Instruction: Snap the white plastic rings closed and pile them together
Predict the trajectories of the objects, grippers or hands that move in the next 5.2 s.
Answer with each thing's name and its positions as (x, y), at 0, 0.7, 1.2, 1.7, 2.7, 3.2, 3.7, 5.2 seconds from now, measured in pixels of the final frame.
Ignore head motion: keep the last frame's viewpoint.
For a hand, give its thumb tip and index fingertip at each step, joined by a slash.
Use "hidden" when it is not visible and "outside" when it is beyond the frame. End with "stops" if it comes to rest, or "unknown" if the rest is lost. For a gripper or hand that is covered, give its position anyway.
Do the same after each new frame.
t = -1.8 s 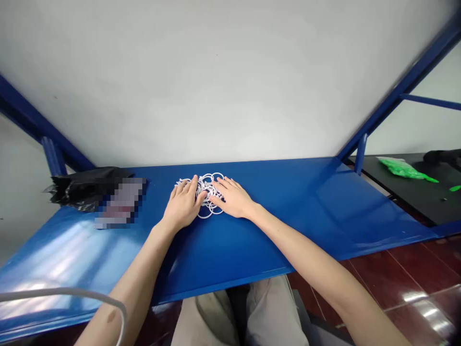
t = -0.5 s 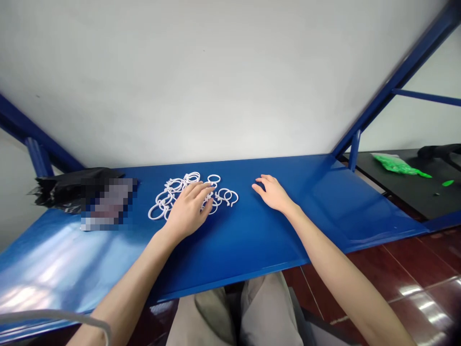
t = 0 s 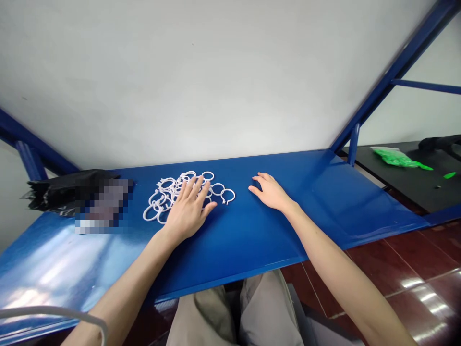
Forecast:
white plastic ring: (228, 196) (228, 196) (228, 196) (220, 193) (219, 207) (253, 184) hidden (280, 179)
white plastic ring: (218, 189) (218, 189) (218, 189) (218, 189) (218, 189) (218, 189) (228, 201) (222, 205)
left hand: (216, 203)/(212, 183) (233, 222)/(236, 213) (220, 207)/(226, 207) (214, 199)/(220, 195) (217, 204)/(220, 209) (222, 203)/(221, 188) (222, 208)/(226, 208) (219, 201)/(222, 200)
right hand: (250, 187)/(252, 178) (250, 187)/(253, 177) (247, 187)/(245, 178) (227, 199)/(226, 201) (226, 204)/(228, 211) (256, 177)/(253, 181) (257, 177)/(255, 177) (227, 202)/(222, 202)

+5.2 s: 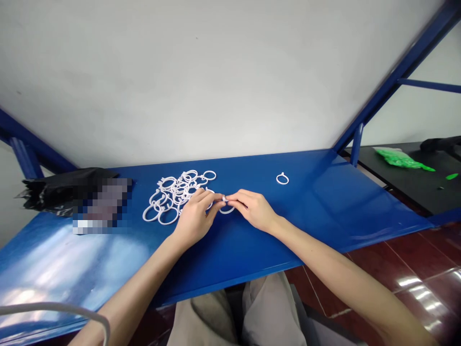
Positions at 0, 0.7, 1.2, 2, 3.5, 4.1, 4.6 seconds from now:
white plastic ring: (226, 207) (278, 175) stops
white plastic ring: hidden (208, 204) (229, 199) (225, 208) (273, 182) stops
white plastic ring: hidden hidden (211, 175) (211, 175) (231, 196) (232, 203) (230, 209)
left hand: (222, 201)/(224, 201) (207, 195)/(209, 194) (227, 211)/(232, 210) (218, 203)/(223, 204) (232, 207)/(229, 202) (227, 196)/(226, 194) (225, 202)/(228, 204)
right hand: (229, 202)/(224, 202) (270, 172)/(270, 169) (231, 199)/(234, 197) (228, 208)/(226, 212) (238, 193)/(234, 198) (234, 200)/(232, 201) (232, 208)/(228, 210)

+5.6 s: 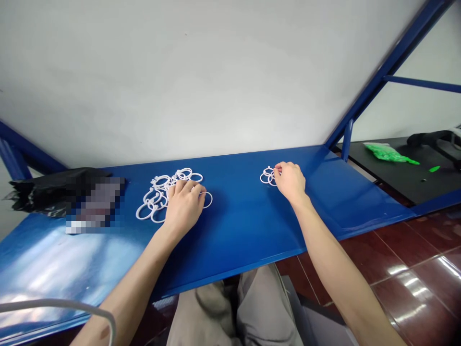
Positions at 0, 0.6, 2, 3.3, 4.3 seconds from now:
white plastic ring: (205, 199) (226, 201) (272, 173) stops
white plastic ring: hidden (197, 178) (202, 187) (223, 192) (223, 202)
left hand: (204, 192)/(205, 192) (225, 197)/(221, 190) (205, 192)/(205, 187) (218, 191)/(215, 193) (218, 197)/(221, 201)
right hand: (277, 168)/(275, 168) (225, 201)/(226, 195) (273, 168)/(271, 167) (224, 200)/(226, 198) (228, 201)/(222, 202)

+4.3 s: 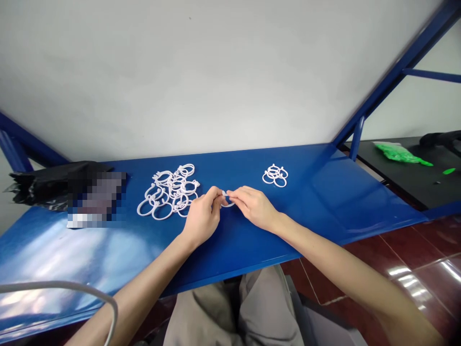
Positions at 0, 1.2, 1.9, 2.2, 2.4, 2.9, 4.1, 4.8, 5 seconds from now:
white plastic ring: (227, 200) (270, 173) (265, 172) (265, 172) (265, 172) (265, 172) hidden hidden hidden
white plastic ring: hidden (210, 182) (240, 176) (238, 180) (229, 188) (223, 198) (264, 180) stops
white plastic ring: hidden hidden (219, 195) (215, 192) hidden hidden (214, 195) (227, 189) (231, 186)
left hand: (222, 195)/(224, 199) (200, 179)/(200, 181) (214, 187)/(213, 189) (211, 187)/(215, 181) (218, 184)/(220, 185) (217, 189)/(222, 185) (211, 195)/(215, 195) (223, 198)/(226, 196) (218, 193)/(220, 191)
right hand: (231, 199)/(225, 200) (261, 168)/(257, 169) (240, 181)/(239, 186) (240, 181)/(236, 171) (235, 189)/(231, 181) (229, 197)/(225, 198) (269, 173)/(266, 173) (231, 192)/(232, 195) (236, 187)/(238, 190)

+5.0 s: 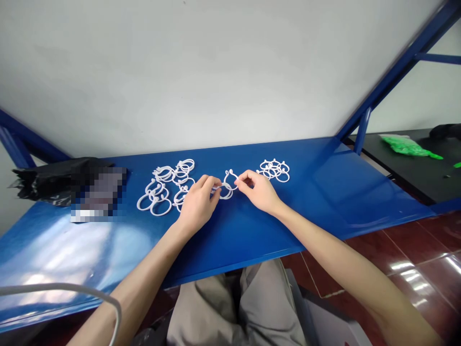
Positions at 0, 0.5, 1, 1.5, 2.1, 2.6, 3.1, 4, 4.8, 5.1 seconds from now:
white plastic ring: (231, 181) (233, 193) (243, 182) (230, 192) (232, 189) (276, 176) (274, 183) stops
white plastic ring: (224, 191) (219, 188) (212, 191) (212, 191) (212, 191) (212, 191) (213, 188) (237, 194) (230, 194) (228, 197)
left hand: (218, 188)/(220, 186) (214, 185)/(217, 182) (197, 189)/(214, 174) (223, 184)/(225, 191) (221, 186)/(226, 185) (204, 187)/(205, 187) (204, 185)/(204, 188) (226, 195)/(230, 194) (226, 187)/(229, 188) (224, 188)/(230, 189)
right hand: (236, 182)/(238, 185) (236, 185)/(231, 186) (242, 172)/(240, 173) (231, 187)/(235, 188) (234, 184)/(233, 188) (275, 171)/(271, 172) (270, 165)/(267, 166) (237, 185)/(230, 185) (233, 189)/(232, 191) (232, 194)/(230, 200)

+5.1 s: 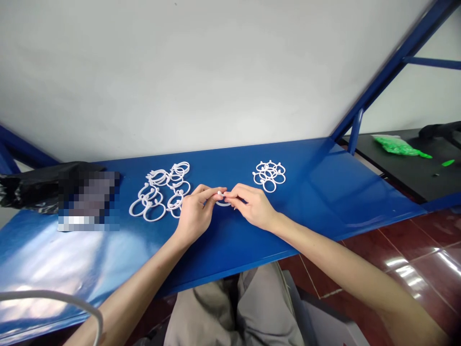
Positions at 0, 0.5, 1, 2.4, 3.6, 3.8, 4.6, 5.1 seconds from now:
white plastic ring: (223, 200) (259, 171) (252, 173) stops
white plastic ring: hidden (208, 201) (212, 200) (229, 198) (256, 180) (261, 177) stops
white plastic ring: hidden hidden hidden hidden (204, 175) (221, 185) (224, 199) (221, 192)
left hand: (220, 192)/(226, 191) (203, 191)/(209, 183) (207, 192)/(208, 196) (223, 191)/(226, 189) (206, 183)/(206, 184) (227, 199)/(228, 199) (219, 197)/(224, 197) (221, 189)/(217, 189)
right hand: (227, 197)/(226, 203) (263, 166)/(260, 167) (262, 166)/(258, 165) (230, 191)/(228, 193) (241, 173)/(240, 174) (225, 185)/(223, 187) (226, 199)/(225, 204) (227, 190)/(221, 189)

